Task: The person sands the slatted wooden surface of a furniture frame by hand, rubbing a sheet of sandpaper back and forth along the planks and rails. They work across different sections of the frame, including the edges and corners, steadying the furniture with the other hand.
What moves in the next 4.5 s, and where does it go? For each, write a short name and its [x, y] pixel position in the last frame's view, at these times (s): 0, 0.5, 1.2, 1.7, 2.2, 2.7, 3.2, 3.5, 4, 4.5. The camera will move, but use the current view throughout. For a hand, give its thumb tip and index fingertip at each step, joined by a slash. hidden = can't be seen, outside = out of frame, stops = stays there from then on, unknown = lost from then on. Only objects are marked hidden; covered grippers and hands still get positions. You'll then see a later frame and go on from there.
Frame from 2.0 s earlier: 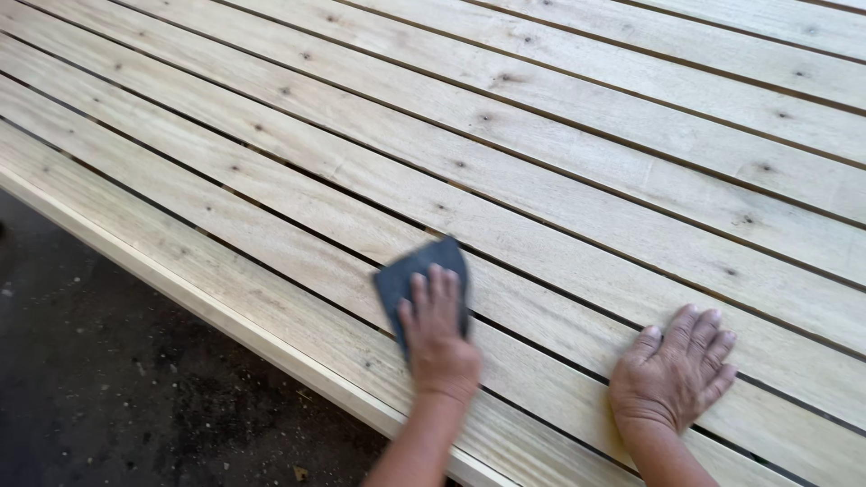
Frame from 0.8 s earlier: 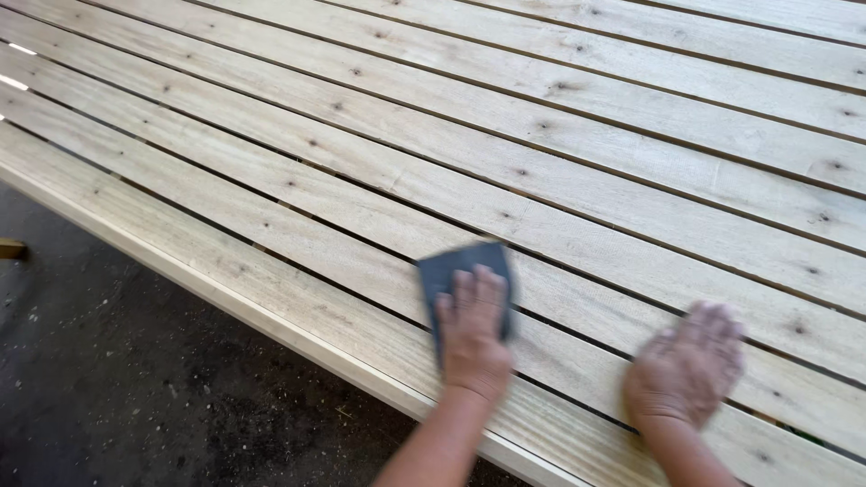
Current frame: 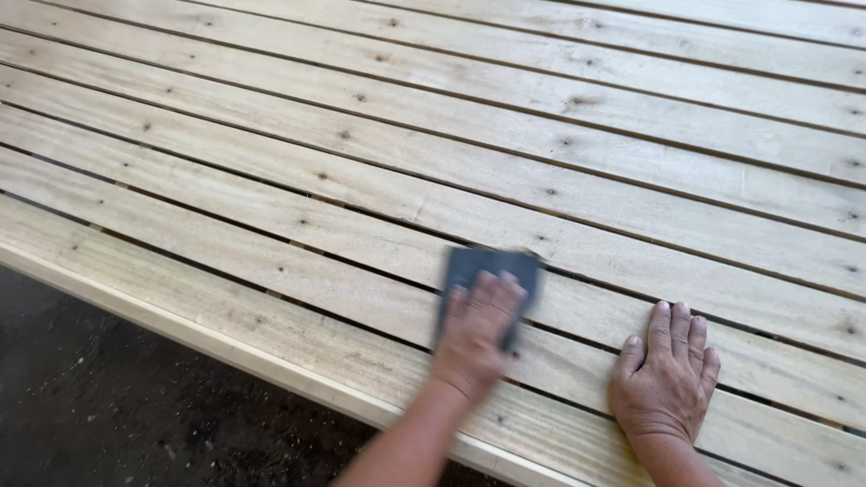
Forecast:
dark gray sandpaper sheet: [486, 299] [547, 326] [442, 288] [512, 327] [518, 366] [476, 346] [449, 341] [579, 392] [614, 398] [587, 394]
left hand: [511, 345]/[518, 285] [546, 363]/[576, 312] [448, 322]/[473, 266] [504, 370]/[541, 319] [506, 406]/[544, 364] [500, 391]/[507, 331] [489, 376]/[483, 314] [582, 425]/[624, 389] [610, 434]/[651, 397] [587, 437]/[625, 394]
right hand: [636, 339]/[670, 302] [629, 344]/[664, 307] [620, 351]/[655, 316] [634, 347]/[663, 311] [603, 362]/[634, 328] [636, 383]/[661, 346] [686, 390]/[703, 360] [693, 394]/[691, 366] [692, 397]/[685, 366] [689, 396]/[683, 367]

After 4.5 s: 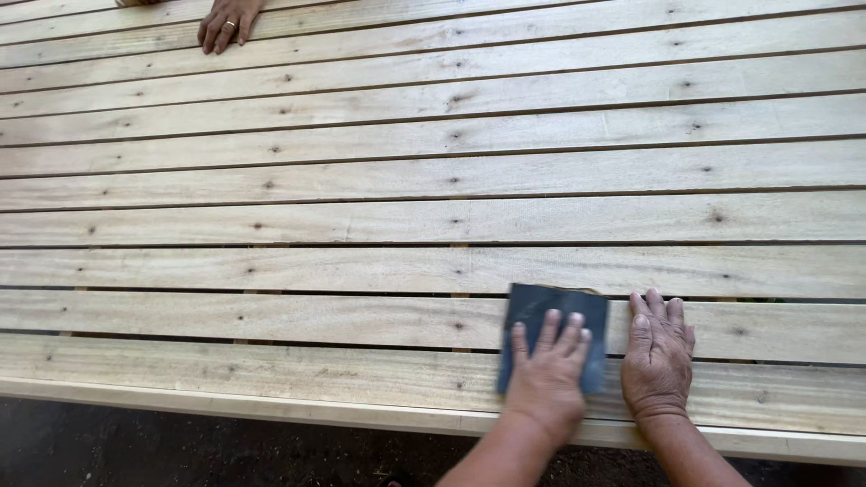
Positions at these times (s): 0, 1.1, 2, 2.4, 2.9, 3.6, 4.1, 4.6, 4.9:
dark gray sandpaper sheet: [553, 340] [521, 331] [456, 330] [557, 325] [559, 324] [488, 323] [462, 324] [334, 307] [293, 304]
left hand: [563, 375]/[586, 329] [548, 361]/[549, 309] [471, 358]/[491, 314] [561, 360]/[590, 314] [562, 357]/[589, 310] [506, 349]/[522, 313] [465, 360]/[488, 310] [353, 332]/[354, 276] [307, 319]/[317, 276]
right hand: [641, 313]/[634, 291] [629, 312]/[630, 287] [618, 313]/[625, 282] [621, 311]/[624, 277] [619, 308]/[625, 277] [613, 307]/[620, 279] [536, 293]/[542, 265] [483, 282]/[490, 253] [462, 279]/[471, 251]

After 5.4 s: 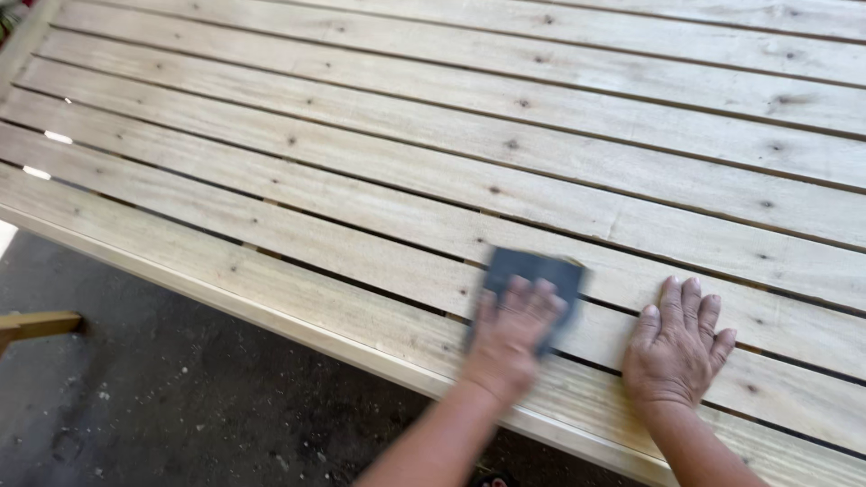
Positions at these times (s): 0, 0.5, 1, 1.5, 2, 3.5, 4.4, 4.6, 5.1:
dark gray sandpaper sheet: [525, 302] [557, 311] [592, 294] [525, 267] [410, 240] [352, 253] [404, 278] [387, 257] [468, 302]
left hand: [522, 345]/[559, 298] [554, 349]/[588, 302] [587, 331]/[610, 274] [539, 303]/[557, 245] [438, 272]/[440, 212] [351, 276]/[386, 238] [409, 303]/[431, 251] [380, 289]/[416, 247] [472, 345]/[499, 300]
right hand: [649, 307]/[675, 277] [652, 312]/[681, 282] [630, 318]/[672, 282] [647, 317]/[678, 285] [626, 306]/[674, 279] [529, 277]/[542, 246] [518, 276]/[531, 239] [520, 276]/[533, 241] [526, 223]/[519, 213]

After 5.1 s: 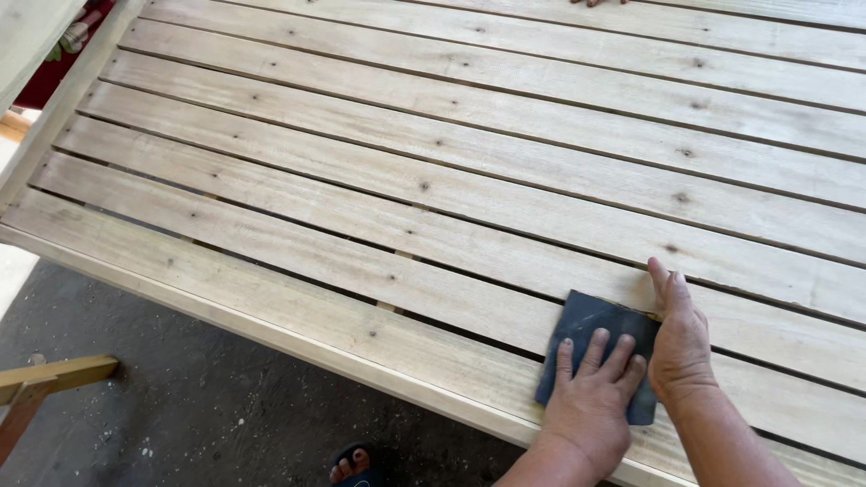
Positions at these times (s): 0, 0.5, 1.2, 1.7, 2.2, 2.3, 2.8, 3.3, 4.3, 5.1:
dark gray sandpaper sheet: [599, 358] [341, 249] [269, 225] [353, 240] [353, 248] [303, 237] [341, 241] [377, 260] [300, 242] [295, 238]
left hand: [613, 407]/[638, 357] [358, 274]/[369, 234] [305, 246]/[298, 211] [365, 271]/[368, 221] [347, 282]/[377, 235] [334, 260]/[335, 215] [347, 272]/[369, 222] [360, 294]/[397, 251] [311, 274]/[321, 220] [297, 261]/[317, 210]
right hand: [681, 279]/[654, 263] [537, 284]/[550, 261] [513, 286]/[542, 258] [510, 287]/[539, 259] [515, 288]/[542, 260] [513, 288]/[544, 261] [518, 290]/[549, 263] [533, 291]/[562, 265] [414, 262]/[458, 241] [406, 258]/[451, 237]

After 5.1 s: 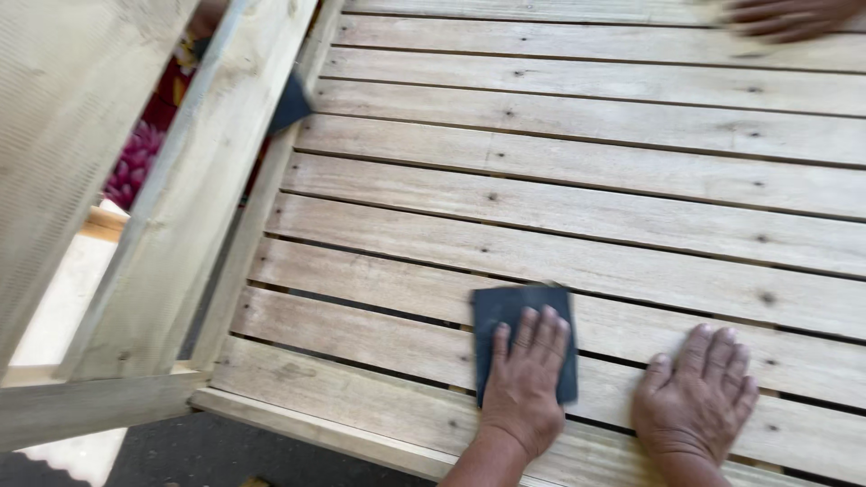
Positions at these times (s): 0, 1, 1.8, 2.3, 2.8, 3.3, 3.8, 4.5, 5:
dark gray sandpaper sheet: [524, 345] [356, 323] [472, 354] [421, 317] [347, 282] [310, 294] [301, 314] [428, 319] [406, 296]
left hand: [532, 373]/[546, 310] [406, 323]/[367, 278] [482, 395]/[505, 338] [444, 345]/[447, 285] [384, 301]/[365, 245] [363, 308]/[334, 264] [352, 322]/[326, 275] [399, 298]/[420, 295] [361, 287]/[372, 287]
right hand: [661, 355]/[713, 325] [653, 352]/[707, 325] [595, 340]/[653, 318] [587, 339]/[644, 320] [583, 341]/[641, 320] [576, 339]/[634, 317] [570, 332]/[627, 309] [474, 289]/[471, 269] [447, 320]/[414, 286]

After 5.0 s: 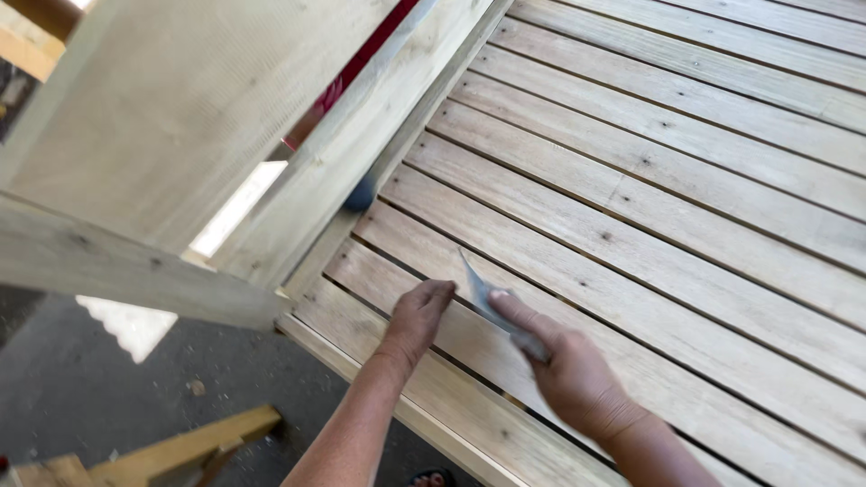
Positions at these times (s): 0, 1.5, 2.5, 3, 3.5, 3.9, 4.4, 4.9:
dark gray sandpaper sheet: [498, 308] [458, 310] [428, 278] [408, 275] [403, 272] [418, 308] [403, 311] [377, 295]
left hand: [455, 283]/[460, 286] [382, 324]/[346, 300] [374, 312]/[353, 296] [377, 310]/[328, 295] [379, 308]/[334, 292] [344, 331]/[311, 332] stops
right hand: [532, 346]/[508, 301] [479, 349]/[429, 322] [431, 324]/[399, 282] [414, 320]/[373, 280] [403, 316]/[370, 273] [443, 335]/[384, 316] [435, 331]/[374, 333] [404, 314]/[351, 318]

